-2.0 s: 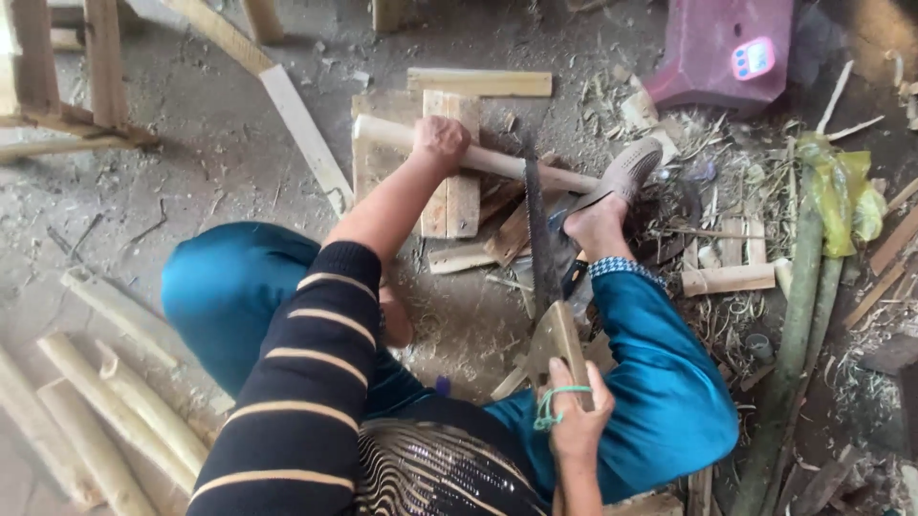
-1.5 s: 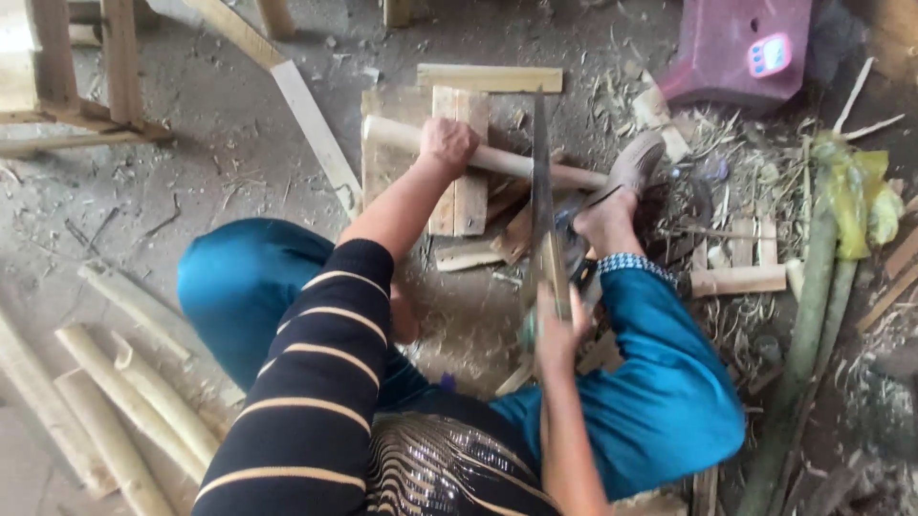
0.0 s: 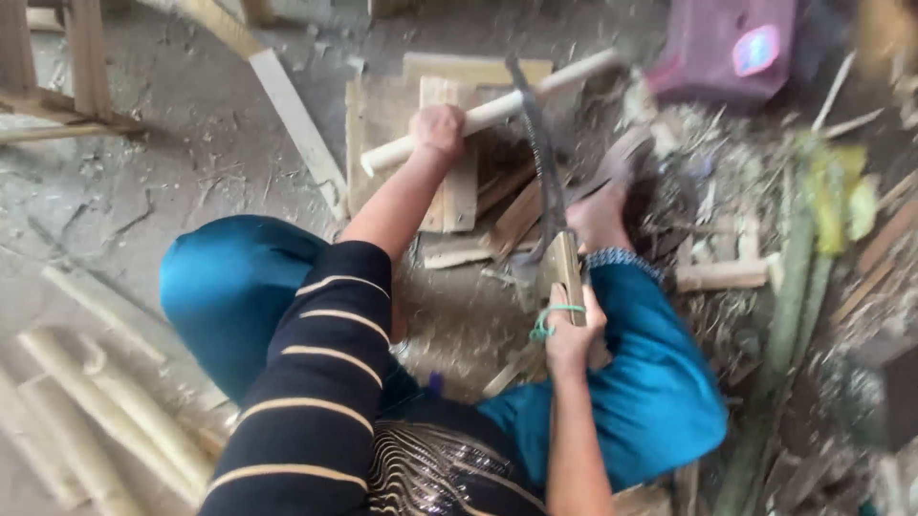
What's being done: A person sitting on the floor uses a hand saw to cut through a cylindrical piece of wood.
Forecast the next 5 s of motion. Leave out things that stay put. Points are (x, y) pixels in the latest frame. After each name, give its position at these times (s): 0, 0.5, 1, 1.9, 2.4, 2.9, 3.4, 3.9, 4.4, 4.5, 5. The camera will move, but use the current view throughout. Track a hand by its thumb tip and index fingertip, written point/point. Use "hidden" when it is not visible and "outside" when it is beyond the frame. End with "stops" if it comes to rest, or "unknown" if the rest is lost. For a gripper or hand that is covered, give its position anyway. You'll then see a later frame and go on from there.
hand saw with wooden handle: (554, 208) (544, 269) (532, 273) (504, 260) (501, 216) (501, 184) (500, 180) (493, 173) (490, 174) (489, 175) (490, 156)
cylindrical wooden pole: (491, 112) (471, 122) (432, 95) (427, 123) (444, 126) (455, 128) (454, 130) (458, 128) (454, 123) (454, 124) (463, 120)
left hand: (453, 132)/(451, 129) (442, 99)/(436, 106) (393, 94)/(396, 93) (396, 147)/(398, 113) (430, 133)/(440, 110) (451, 122)/(436, 119) (450, 143)/(434, 122) (448, 112)/(433, 120) (444, 104)/(432, 108) (442, 103)/(430, 106) (448, 100)/(434, 100)
right hand: (556, 290)/(556, 292) (557, 351)/(558, 350) (537, 365)/(539, 371) (517, 342)/(518, 347) (512, 295)/(515, 300) (499, 257)/(522, 258) (499, 267)/(514, 247) (492, 252)/(509, 259) (492, 250)/(506, 256) (493, 254)/(507, 260) (495, 230)/(504, 237)

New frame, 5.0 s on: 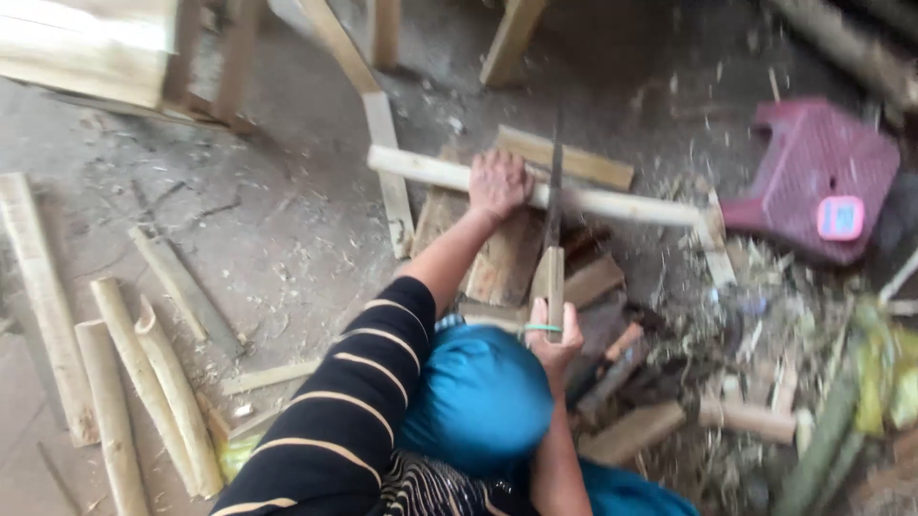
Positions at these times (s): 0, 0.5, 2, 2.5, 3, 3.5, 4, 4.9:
hand saw with wooden handle: (554, 236) (567, 248) (538, 255) (532, 238) (544, 240) (553, 242) (549, 239) (542, 252)
cylindrical wooden pole: (535, 192) (532, 205) (501, 182) (495, 176) (500, 181) (501, 180) (503, 182) (494, 176)
wooden support block made of planks: (480, 234) (480, 234) (447, 196) (443, 185) stops
left hand: (528, 172)/(515, 168) (473, 172)/(460, 147) (443, 131)/(433, 115) (483, 152)/(469, 158) (506, 164)/(496, 168) (521, 191)/(517, 169) (512, 175)/(504, 169) (511, 165)/(501, 158)
right hand: (538, 305)/(544, 314) (551, 329)/(557, 342) (516, 325)/(525, 339) (513, 315)/(523, 326) (523, 318)/(533, 329) (531, 313)/(537, 320) (523, 303)/(531, 312) (519, 318)/(527, 327)

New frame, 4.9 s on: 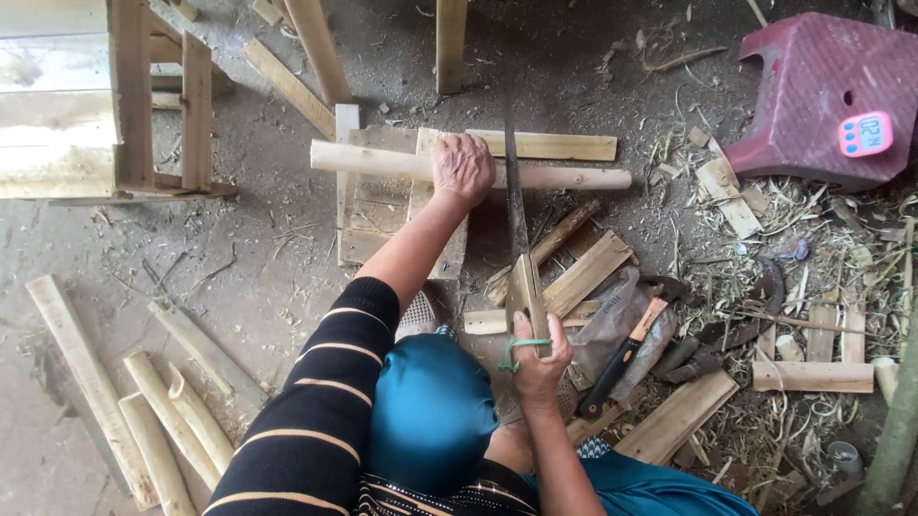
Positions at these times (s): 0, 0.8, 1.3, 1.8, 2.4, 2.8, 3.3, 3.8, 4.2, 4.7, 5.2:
hand saw with wooden handle: (519, 241) (517, 232) (518, 223) (521, 198) (519, 215) (519, 173) (519, 187) (522, 218) (519, 258) (522, 252) (525, 247)
left hand: (483, 155)/(472, 151) (489, 150)/(479, 154) (488, 150)/(479, 144) (487, 146)/(479, 144) (490, 143)/(483, 141) (487, 143)/(477, 145) (491, 146)/(477, 141) (491, 142)/(481, 140) (494, 141)/(483, 142) (498, 171)/(488, 152) (453, 162)/(451, 161)
right hand: (508, 316)/(520, 324) (514, 329)/(512, 331) (511, 305)/(506, 309) (509, 274)/(531, 269) (517, 307)/(538, 292) (513, 246)/(515, 256) (510, 264)/(542, 259) (518, 299)/(551, 286) (520, 347)/(521, 341) (516, 339)/(531, 339) (518, 332)/(522, 341)

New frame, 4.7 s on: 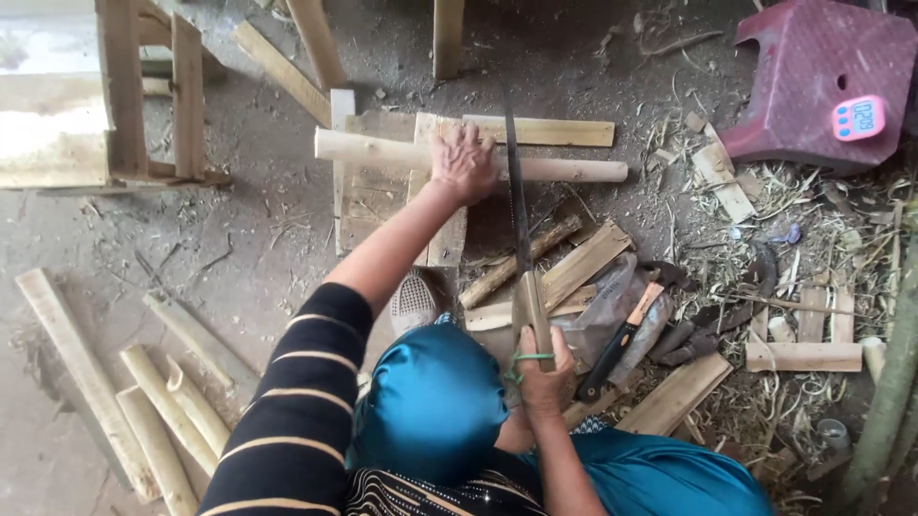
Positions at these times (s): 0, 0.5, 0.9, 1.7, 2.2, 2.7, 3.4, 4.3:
hand saw with wooden handle: (522, 244) (525, 237) (517, 186) (531, 270) (540, 281) (540, 279) (532, 198) (539, 285)
cylindrical wooden pole: (472, 162) (477, 162) (473, 165) (475, 159) (485, 176) stops
left hand: (497, 163)/(486, 145) (451, 156)/(449, 155) (448, 155)/(448, 155) (451, 143)/(446, 142) (446, 170)/(446, 170) (450, 169)/(443, 170) (452, 167)/(448, 166) (455, 160)/(450, 165)
right hand: (517, 330)/(532, 330) (519, 322)/(524, 330) (504, 253)/(532, 250) (535, 361)/(538, 363) (550, 370)/(551, 374) (548, 368)/(547, 371) (531, 267)/(533, 273) (545, 380)/(548, 367)

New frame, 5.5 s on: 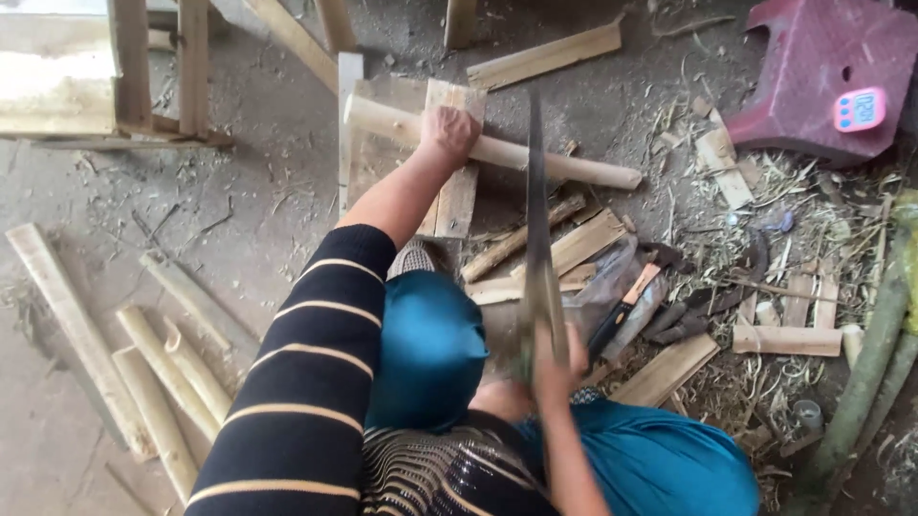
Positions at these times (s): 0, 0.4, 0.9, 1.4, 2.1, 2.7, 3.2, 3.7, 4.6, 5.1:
hand saw with wooden handle: (539, 244) (537, 266) (536, 242) (548, 242) (553, 280) (552, 269) (543, 265) (544, 264) (572, 281) (548, 276)
cylindrical wooden pole: (493, 151) (496, 149) (497, 148) (499, 128) (494, 153) (495, 161) (493, 160) (493, 160) (493, 168) (496, 179)
left hand: (456, 138)/(455, 139) (462, 125)/(457, 132) (466, 122)/(463, 128) (458, 122)/(458, 127) (456, 147)/(462, 143) (460, 148)/(470, 130) (457, 150)/(458, 147) (471, 147)/(458, 149) (464, 185)/(458, 152) (491, 178)/(473, 149)
right hand: (536, 320)/(542, 329) (532, 367)/(534, 356) (534, 335)/(555, 318) (550, 335)/(547, 337) (559, 372)/(560, 373) (556, 363)/(558, 367) (549, 360)/(554, 357) (549, 359)/(552, 363) (573, 378)/(571, 380) (551, 363)/(551, 369)

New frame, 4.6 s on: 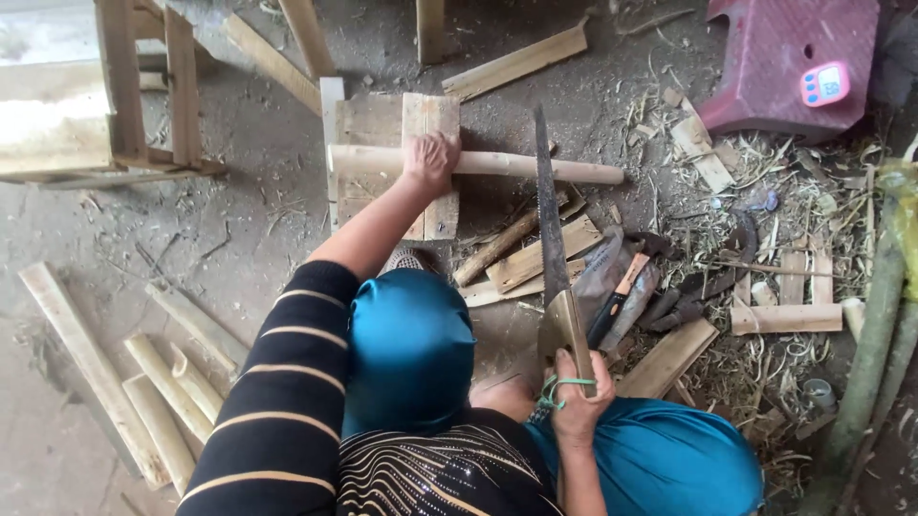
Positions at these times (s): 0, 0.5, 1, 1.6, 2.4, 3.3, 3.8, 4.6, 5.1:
hand saw with wooden handle: (554, 261) (530, 258) (522, 255) (517, 206) (524, 216) (521, 221) (528, 273) (525, 263) (525, 284)
left hand: (450, 182)/(441, 151) (473, 171)/(454, 146) (464, 144)/(463, 142) (481, 142)/(472, 138) (491, 162)/(478, 160) (469, 171)/(474, 159) (483, 164)/(472, 171) (477, 162)/(475, 163) (478, 160)/(474, 157)
right hand: (562, 355)/(560, 358) (540, 343)/(541, 349) (534, 343)/(537, 351) (519, 290)/(528, 294) (538, 283)/(544, 292) (515, 299)/(541, 297) (538, 371)/(542, 375) (539, 360)/(544, 359) (531, 382)/(537, 373)

